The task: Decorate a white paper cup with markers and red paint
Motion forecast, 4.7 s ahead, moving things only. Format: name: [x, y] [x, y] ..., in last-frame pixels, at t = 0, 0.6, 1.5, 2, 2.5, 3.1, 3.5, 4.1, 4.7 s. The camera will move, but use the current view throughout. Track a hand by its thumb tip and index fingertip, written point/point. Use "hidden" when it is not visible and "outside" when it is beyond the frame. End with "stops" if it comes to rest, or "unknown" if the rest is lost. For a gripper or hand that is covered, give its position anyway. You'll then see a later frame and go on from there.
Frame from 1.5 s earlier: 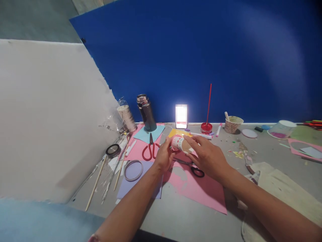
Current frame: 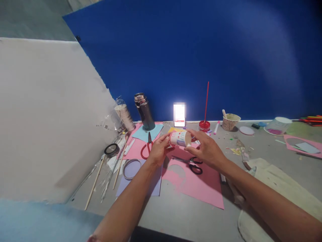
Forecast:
white patterned paper cup with pink base: [180, 138] [181, 141] [183, 146] [186, 149] [187, 151] [186, 150] stops
left hand: [171, 135]/[173, 133] [172, 135]/[172, 132] [179, 143]/[178, 136] [183, 144]/[181, 136] [186, 139]/[186, 132] [181, 145]/[179, 136] [183, 148]/[183, 141] [182, 143]/[174, 150] [183, 145]/[174, 149]
right hand: [188, 146]/[185, 130] [184, 146]/[181, 140] [187, 146]/[183, 142] [187, 143]/[193, 149] [196, 139]/[194, 143] [188, 143]/[185, 137] [189, 141]/[185, 140] [190, 140]/[194, 144] [188, 140]/[196, 144]

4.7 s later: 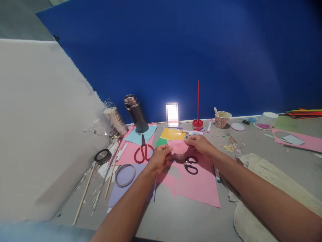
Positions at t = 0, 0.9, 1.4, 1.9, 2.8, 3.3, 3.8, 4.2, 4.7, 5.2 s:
left hand: [176, 146]/[168, 151] [177, 147]/[168, 151] [177, 147]/[169, 152] [182, 149]/[178, 136] [183, 149]/[184, 138] [184, 148]/[184, 138] [180, 153]/[174, 137] [185, 157]/[176, 138] [177, 149]/[174, 138] [176, 149]/[176, 141]
right hand: [182, 140]/[190, 144] [180, 147]/[192, 147] [181, 146]/[192, 147] [183, 141]/[191, 146] [183, 143]/[192, 147] [184, 142]/[191, 147] [185, 145]/[183, 144] [186, 146]/[187, 149] [187, 143]/[184, 137] [182, 149]/[181, 144]

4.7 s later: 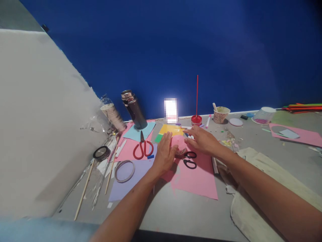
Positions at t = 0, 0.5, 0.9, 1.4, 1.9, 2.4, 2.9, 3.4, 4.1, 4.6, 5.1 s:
right hand: [186, 139]/[183, 133] [181, 145]/[180, 139] [181, 145]/[179, 138] [180, 145]/[178, 139] [180, 144]/[180, 142] [184, 140]/[181, 134] [181, 144]/[183, 145] [183, 141]/[178, 138] [181, 144]/[183, 145] [185, 140]/[184, 138] [182, 145]/[184, 145]

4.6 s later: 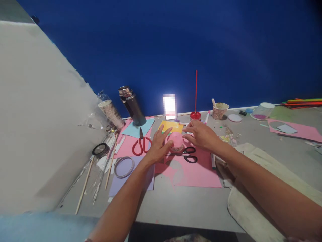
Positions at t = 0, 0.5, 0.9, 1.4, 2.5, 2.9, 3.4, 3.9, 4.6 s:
white patterned paper cup with pink base: [176, 143] [176, 142] [176, 144] [176, 144] [175, 142] [171, 137] [167, 134] [169, 134] [171, 135]
left hand: [173, 141]/[172, 129] [174, 143]/[174, 133] [174, 142]/[173, 134] [173, 142]/[171, 132] [178, 146]/[167, 126] [176, 140]/[160, 121] [170, 138]/[153, 122] [165, 133]/[164, 127] [169, 135]/[169, 130]
right hand: [183, 136]/[183, 134] [180, 141]/[183, 141] [179, 141]/[182, 142] [183, 138]/[184, 139] [187, 136]/[185, 133] [186, 132]/[185, 130] [188, 132]/[187, 134] [186, 132]/[186, 137] [184, 132]/[185, 136]

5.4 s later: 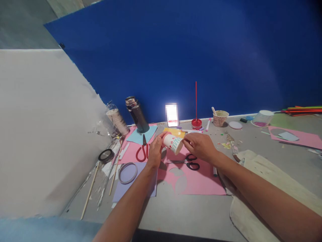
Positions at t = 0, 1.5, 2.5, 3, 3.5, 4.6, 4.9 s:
white patterned paper cup with pink base: [173, 143] [173, 141] [172, 143] [174, 140] [173, 141] [138, 134] [131, 133]
left hand: [160, 136]/[168, 132] [168, 139]/[168, 138] [168, 139]/[161, 133] [168, 138]/[163, 131] [167, 139]/[160, 130] unknown
right hand: [185, 141]/[186, 145] [181, 143]/[181, 148] [177, 143]/[179, 149] [178, 139]/[182, 144] [178, 140]/[182, 145] [184, 142]/[185, 147] [184, 143]/[184, 148]

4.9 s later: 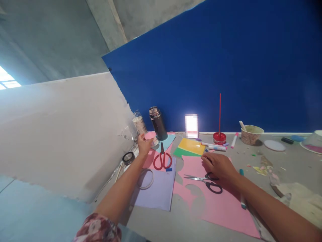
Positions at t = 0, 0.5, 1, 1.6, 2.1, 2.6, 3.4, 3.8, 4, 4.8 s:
black-handled scissors: [206, 180] [206, 180] [206, 180] [206, 180] [206, 180] [206, 180] [211, 167] [209, 178] stops
pink paper scrap: [183, 192] [183, 192] [183, 192] [183, 192] [183, 192] [190, 202] [187, 195] [191, 201] [186, 196] [191, 233]
left hand: [153, 138]/[144, 134] [154, 139]/[146, 135] [152, 139]/[144, 134] [152, 140]/[145, 134] [149, 149]/[148, 144] [188, 196]/[188, 203] [182, 200]/[184, 194] [186, 194]/[184, 196] [181, 188]/[179, 194] [183, 226]/[185, 229]
right hand: [204, 157]/[204, 162] [203, 159]/[203, 164] [202, 159]/[203, 165] [203, 160]/[204, 166] [204, 159]/[205, 164] [210, 162]/[214, 166] [217, 173]/[216, 177] [217, 183]/[216, 181] stops

